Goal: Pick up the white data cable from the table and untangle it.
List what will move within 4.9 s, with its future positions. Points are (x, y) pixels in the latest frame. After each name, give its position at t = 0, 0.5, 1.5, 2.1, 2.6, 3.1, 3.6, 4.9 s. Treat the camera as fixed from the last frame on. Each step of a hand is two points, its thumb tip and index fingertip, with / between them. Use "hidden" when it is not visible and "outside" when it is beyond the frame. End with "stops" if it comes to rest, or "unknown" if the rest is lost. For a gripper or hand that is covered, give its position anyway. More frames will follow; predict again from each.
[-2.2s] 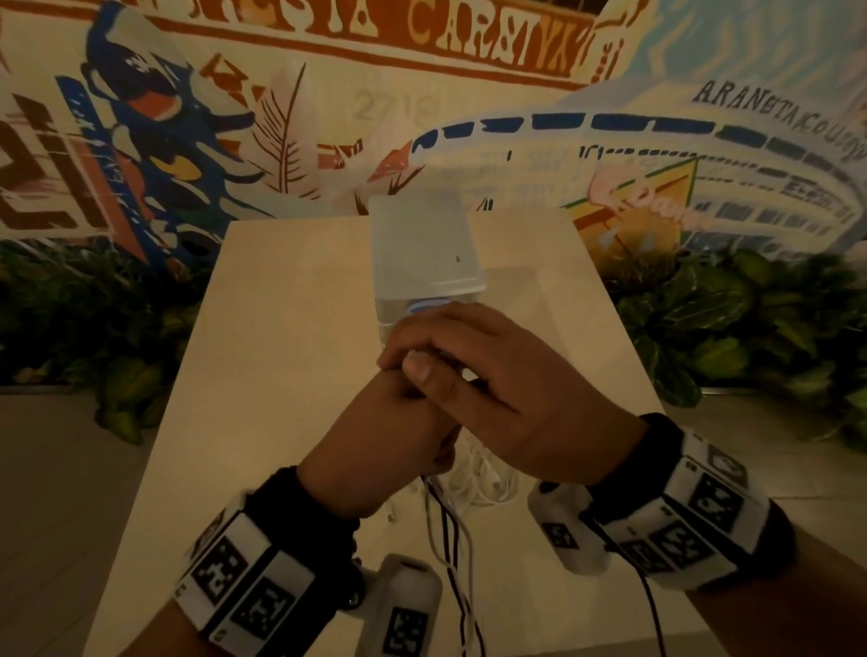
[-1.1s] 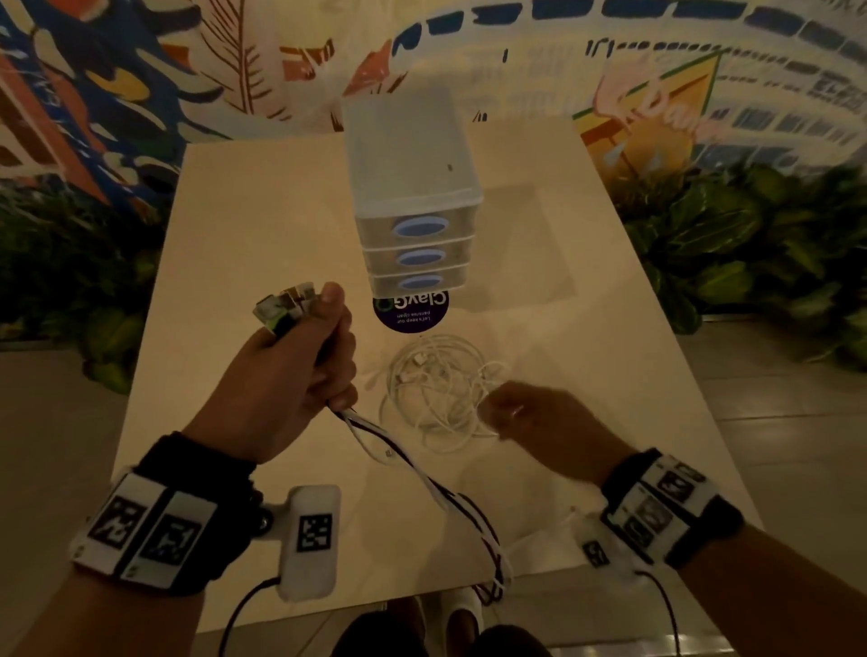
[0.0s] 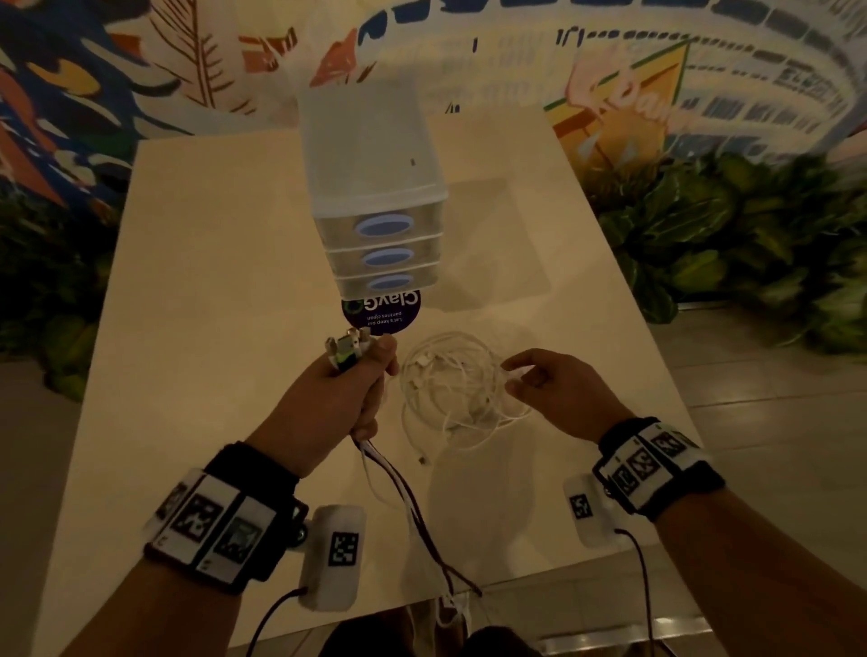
bundle of black and white USB cables: (351, 348) (419, 361) (428, 371) (398, 365) (398, 367) (367, 364) (429, 371) (412, 372)
tangle of white data cables: (455, 389) (459, 376) (443, 391) (448, 393) (450, 391) (453, 375) (462, 389) (441, 374)
left hand: (388, 341)/(392, 380) (439, 363)/(449, 367) (452, 372)/(447, 379) (428, 367)/(442, 365) (426, 372)/(438, 365) (392, 358)/(402, 368) (454, 376)/(441, 374) (444, 370)/(441, 397)
right hand: (505, 384)/(503, 374) (489, 391)/(489, 383) (475, 387)/(467, 373) (491, 396)/(475, 377) (478, 390)/(476, 392) (498, 356)/(493, 367) (502, 342)/(489, 348) (497, 352)/(497, 355)

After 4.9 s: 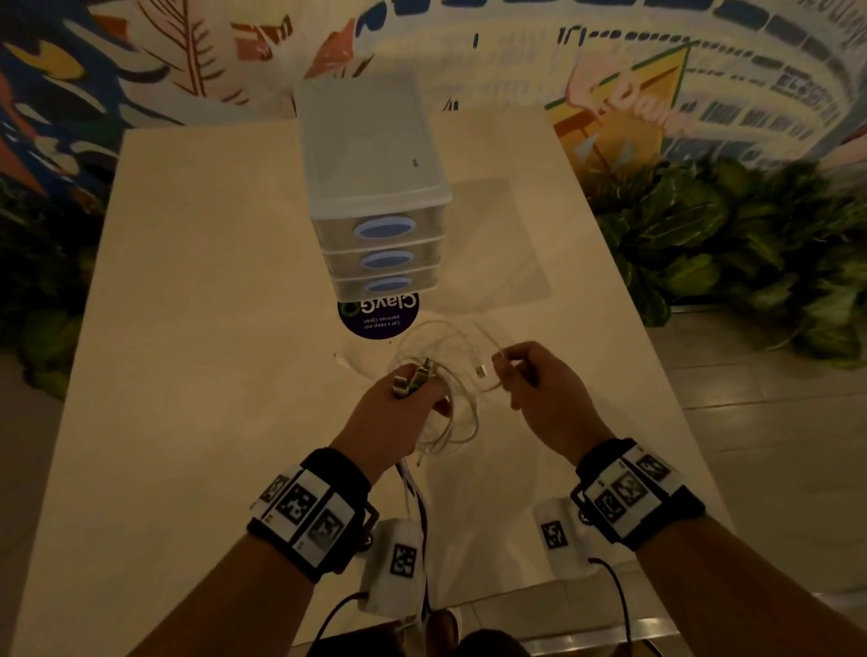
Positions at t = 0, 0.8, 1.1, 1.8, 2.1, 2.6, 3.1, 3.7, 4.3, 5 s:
bundle of black and white USB cables: (412, 381) (411, 389) (375, 378) (340, 378) (340, 384) (346, 389) (329, 392) (339, 398) (336, 415) (372, 385)
tangle of white data cables: (448, 393) (435, 379) (439, 381) (412, 388) (402, 391) (395, 400) (387, 399) (390, 387) (383, 394) (400, 416)
white data cable: hidden hidden hidden hidden hidden hidden hidden hidden (453, 390) (467, 296)
left hand: (444, 379)/(442, 407) (446, 391)/(438, 410) (401, 372)/(414, 392) (367, 372)/(380, 386) (373, 357)/(386, 392) (389, 378)/(402, 379) (365, 378)/(376, 396) (382, 394)/(385, 408) (386, 417)/(394, 422) (402, 378)/(402, 384)
right hand: (498, 360)/(498, 363) (453, 393)/(457, 400) (483, 388)/(489, 391) (457, 388)/(443, 396) (462, 371)/(442, 385) (423, 415)/(439, 425) (446, 395)/(439, 387) (442, 399)/(466, 401) (425, 357)/(413, 372) (456, 300)/(429, 336)

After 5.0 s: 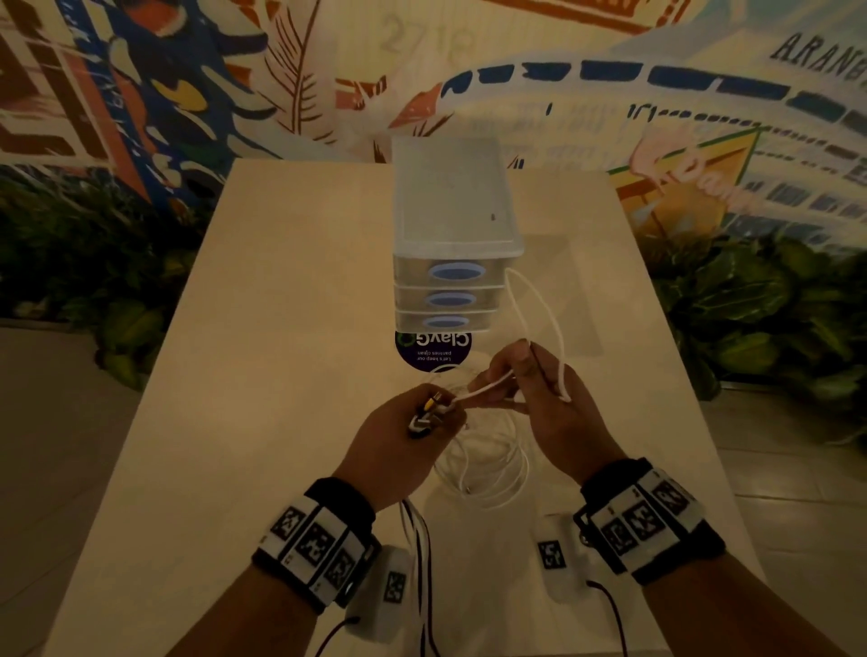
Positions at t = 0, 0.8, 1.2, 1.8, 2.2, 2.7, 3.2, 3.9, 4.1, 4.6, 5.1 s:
bundle of black and white USB cables: (428, 416) (392, 410) (437, 412) (432, 404) (440, 408) (439, 431) (407, 398) (318, 345) (360, 350) (455, 403) (426, 368)
tangle of white data cables: (482, 450) (469, 450) (486, 488) stops
white data cable: (531, 345) (589, 369) (522, 395) (520, 394) (513, 407) (529, 375) (451, 411) (576, 518) hidden hidden hidden
left hand: (456, 414)/(456, 419) (420, 400)/(410, 433) (475, 407)/(463, 425) (456, 400)/(463, 407) (470, 403)/(468, 422) (476, 434)/(476, 442) (436, 376)/(454, 393) (357, 314)/(369, 349) (419, 346)/(410, 340) (525, 396)/(519, 423) (475, 393)/(472, 403)
right hand: (523, 348)/(491, 378) (618, 377)/(602, 377) (521, 350)/(489, 397) (504, 384)/(495, 438) (497, 426)/(502, 405) (551, 387)/(525, 401) (468, 406)/(471, 439) (592, 490)/(592, 516) (574, 596)/(611, 643) (536, 516)/(519, 452) (439, 447)/(443, 497)

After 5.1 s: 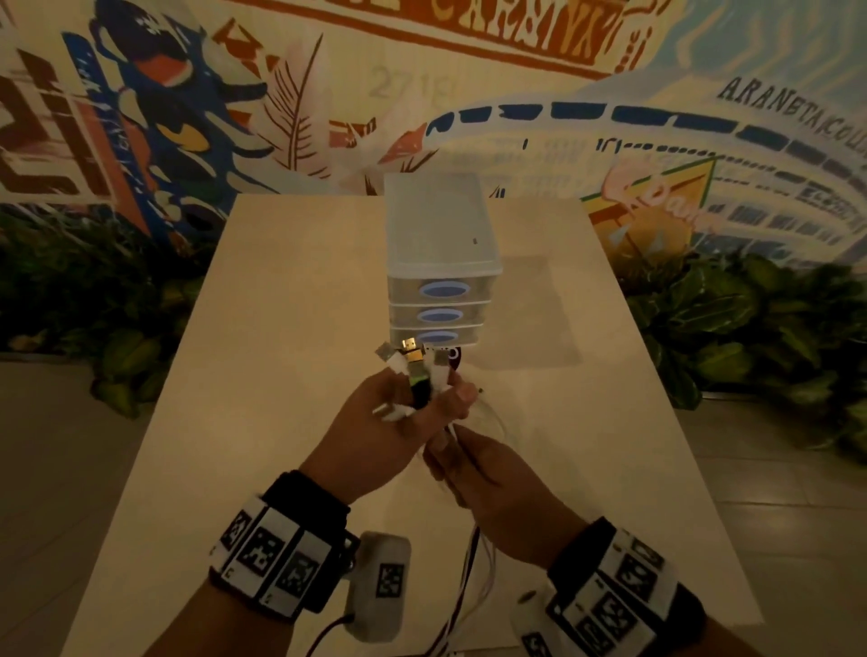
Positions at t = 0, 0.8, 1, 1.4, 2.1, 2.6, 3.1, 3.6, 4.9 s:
bundle of black and white USB cables: (420, 368) (429, 385) (461, 504) (456, 516) (367, 376) (340, 364) (348, 397) (323, 404) (390, 400)
tangle of white data cables: (469, 440) (469, 440) (469, 440) (469, 440) (469, 440) (469, 440) (469, 440) (423, 427) (419, 397)
left hand: (463, 387)/(461, 399) (477, 391)/(480, 399) (352, 382)/(360, 333) (499, 449)/(489, 428) (424, 362)/(389, 402) (398, 356)/(362, 391) (397, 391)/(367, 423) (368, 399)/(340, 427) (414, 398)/(422, 416)
right hand: (434, 437)/(438, 481) (484, 415)/(497, 321) (412, 395)/(383, 344) (415, 377)/(394, 389) (442, 522)/(471, 551) (491, 599)/(515, 634) (533, 430)/(528, 438) (464, 431)/(461, 432) (451, 408)/(458, 406)

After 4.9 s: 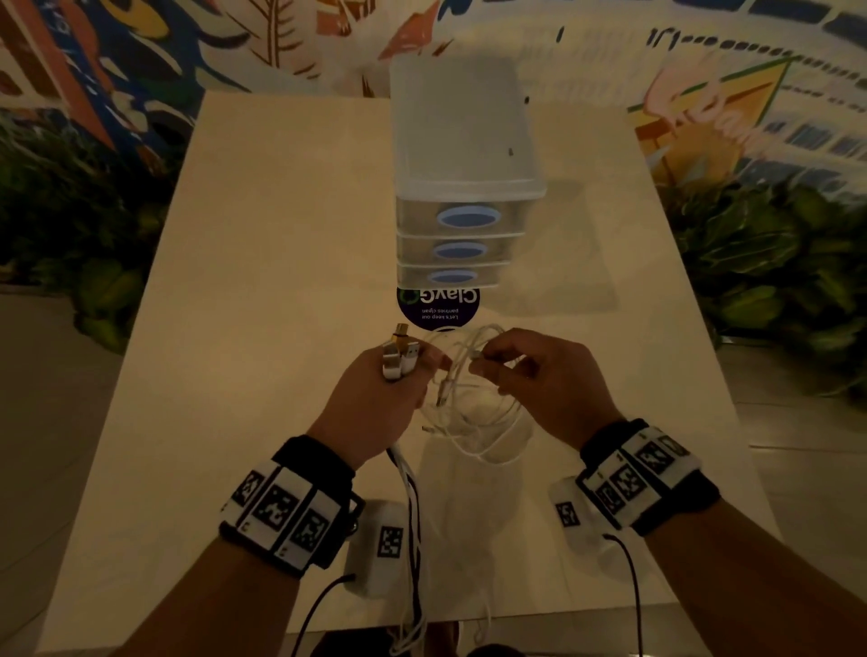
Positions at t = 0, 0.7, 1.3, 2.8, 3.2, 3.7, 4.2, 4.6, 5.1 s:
bundle of black and white USB cables: (400, 355) (378, 339) (354, 341) (462, 382) (449, 388) (399, 352) (363, 353) (426, 363) (442, 361)
tangle of white data cables: (477, 400) (492, 391) (491, 391) (510, 395) (515, 385) (494, 393) (495, 375) (502, 400) (494, 403)
white data cable: hidden hidden hidden hidden hidden hidden (511, 234) (533, 236) (491, 327)
left hand: (430, 353)/(439, 373) (408, 338)/(416, 361) (387, 338)/(399, 358) (490, 387)/(490, 377) (469, 396)/(465, 403) (437, 341)/(443, 351) (408, 329)/(422, 338) (482, 367)/(469, 360) (490, 354)/(489, 363)
right hand: (474, 366)/(482, 362) (497, 350)/(503, 351) (515, 373)/(507, 370) (504, 339)/(499, 358) (533, 311)/(519, 337) (541, 390)/(539, 401) (559, 313)/(556, 337) (547, 320)/(537, 336) (513, 335)/(507, 307)

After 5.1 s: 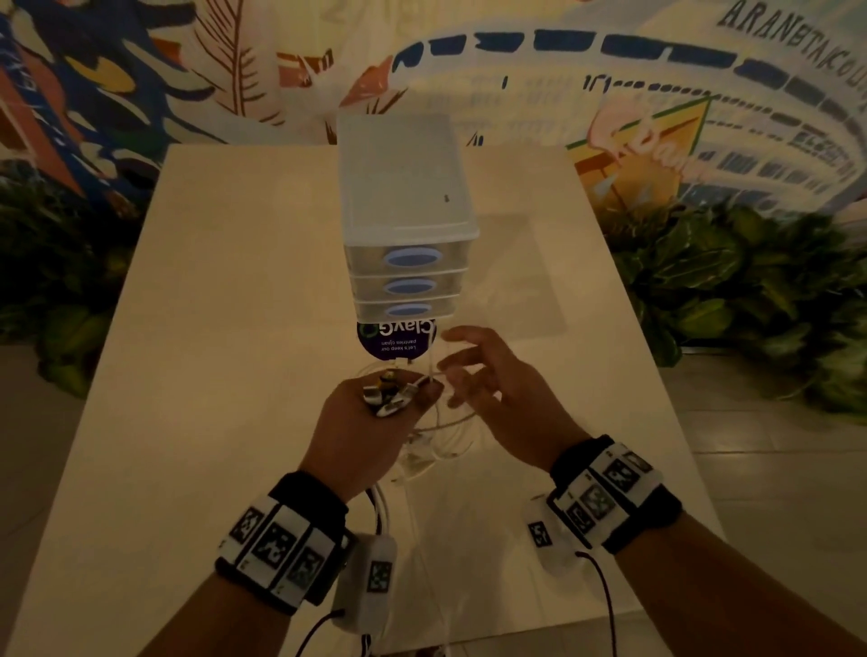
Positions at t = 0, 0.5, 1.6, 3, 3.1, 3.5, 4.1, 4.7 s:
bundle of black and white USB cables: (387, 394) (313, 364) (375, 408) (374, 416) (359, 412) (301, 410) (309, 411) (360, 382)
tangle of white data cables: (436, 431) (416, 414) (429, 414) (436, 432) stops
white data cable: (432, 359) (370, 278) (455, 310) (478, 322) (488, 340) (546, 375) (379, 360) (509, 338)
left hand: (431, 385)/(432, 393) (368, 349)/(376, 333) (407, 405)/(410, 417) (401, 414)/(404, 427) (387, 409)/(399, 427) (341, 392)/(354, 416) (379, 376)/(399, 395) (438, 390)/(442, 415)
right hand: (451, 366)/(446, 340) (452, 442)/(432, 402) (449, 340)/(435, 344) (474, 326)/(458, 326) (482, 339)/(458, 345) (624, 332)/(590, 336) (614, 522)/(613, 465) (542, 340)/(564, 364)

